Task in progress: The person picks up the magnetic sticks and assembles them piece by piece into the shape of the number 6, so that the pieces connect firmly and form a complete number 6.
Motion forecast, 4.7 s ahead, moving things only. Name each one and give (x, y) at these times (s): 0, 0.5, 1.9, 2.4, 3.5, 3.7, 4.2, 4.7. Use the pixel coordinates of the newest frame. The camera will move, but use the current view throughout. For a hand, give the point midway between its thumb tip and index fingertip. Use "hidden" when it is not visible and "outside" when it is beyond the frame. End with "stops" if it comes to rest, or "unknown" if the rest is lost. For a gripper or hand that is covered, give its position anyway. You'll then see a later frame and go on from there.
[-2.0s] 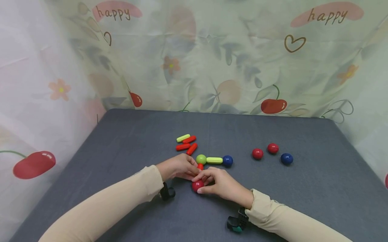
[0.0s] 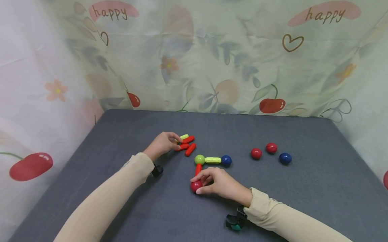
red magnetic stick: (183, 147) (184, 147) (177, 178) (181, 187) (193, 206) (194, 206) (195, 202) (195, 202)
left hand: (182, 145) (185, 146) (181, 173) (185, 182) (196, 198) stops

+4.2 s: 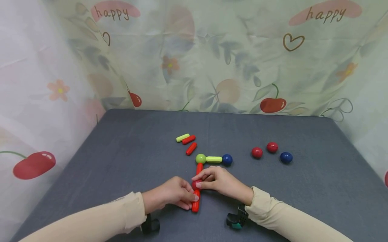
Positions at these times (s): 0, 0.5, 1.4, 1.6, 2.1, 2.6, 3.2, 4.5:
right hand: (194, 180) (194, 180) (204, 174) (222, 160) (271, 141) (278, 151) (279, 155) (275, 153)

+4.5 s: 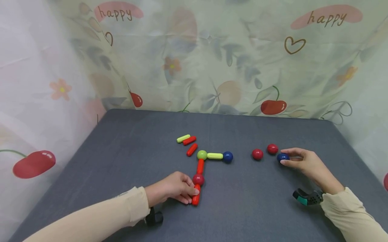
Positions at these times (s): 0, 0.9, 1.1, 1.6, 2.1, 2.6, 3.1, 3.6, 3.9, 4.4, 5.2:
blue magnetic ball: (283, 159) (217, 190) (208, 199) (198, 212) stops
left hand: (197, 189) (198, 189) (198, 189) (198, 188) (198, 188) (197, 188) (198, 188) (192, 175) (187, 153) (191, 146) (194, 148)
right hand: (276, 155) (215, 185) (206, 194) (197, 208) stops

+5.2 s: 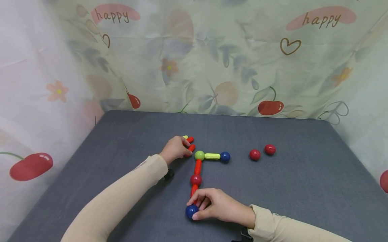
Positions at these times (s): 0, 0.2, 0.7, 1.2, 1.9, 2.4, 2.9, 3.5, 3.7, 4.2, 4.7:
red magnetic stick: (190, 150) (191, 150) (196, 143) (219, 152) (226, 164) (226, 171) (224, 175) stops
left hand: (191, 149) (191, 149) (197, 142) (218, 152) (224, 163) (224, 169) (221, 173) (221, 172) (219, 166) (199, 166) (199, 171)

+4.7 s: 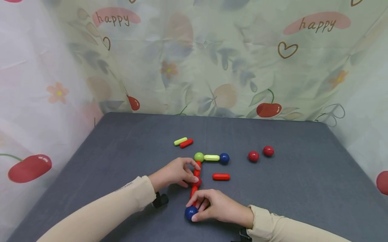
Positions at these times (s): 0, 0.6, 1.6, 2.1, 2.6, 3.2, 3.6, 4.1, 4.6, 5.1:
red magnetic stick: (221, 177) (221, 177) (220, 177) (215, 181) (209, 182) stops
left hand: (199, 173) (199, 173) (199, 172) (199, 173) (199, 173) (200, 173) (200, 172) (196, 162) (178, 136) (178, 142)

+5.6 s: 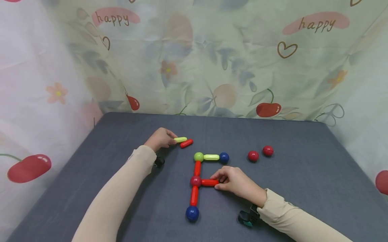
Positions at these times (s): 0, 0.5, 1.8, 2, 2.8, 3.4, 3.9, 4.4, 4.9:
yellow-green magnetic stick: (180, 139) (191, 140) (221, 210) (221, 210) (220, 210) (220, 210) (220, 210) (220, 210) (220, 214)
left hand: (178, 140) (188, 141) (215, 206) (216, 206) (201, 168) stops
right hand: (213, 181) (213, 181) (213, 180) (213, 180) (212, 181) (213, 181) (212, 182) (213, 203) (216, 212)

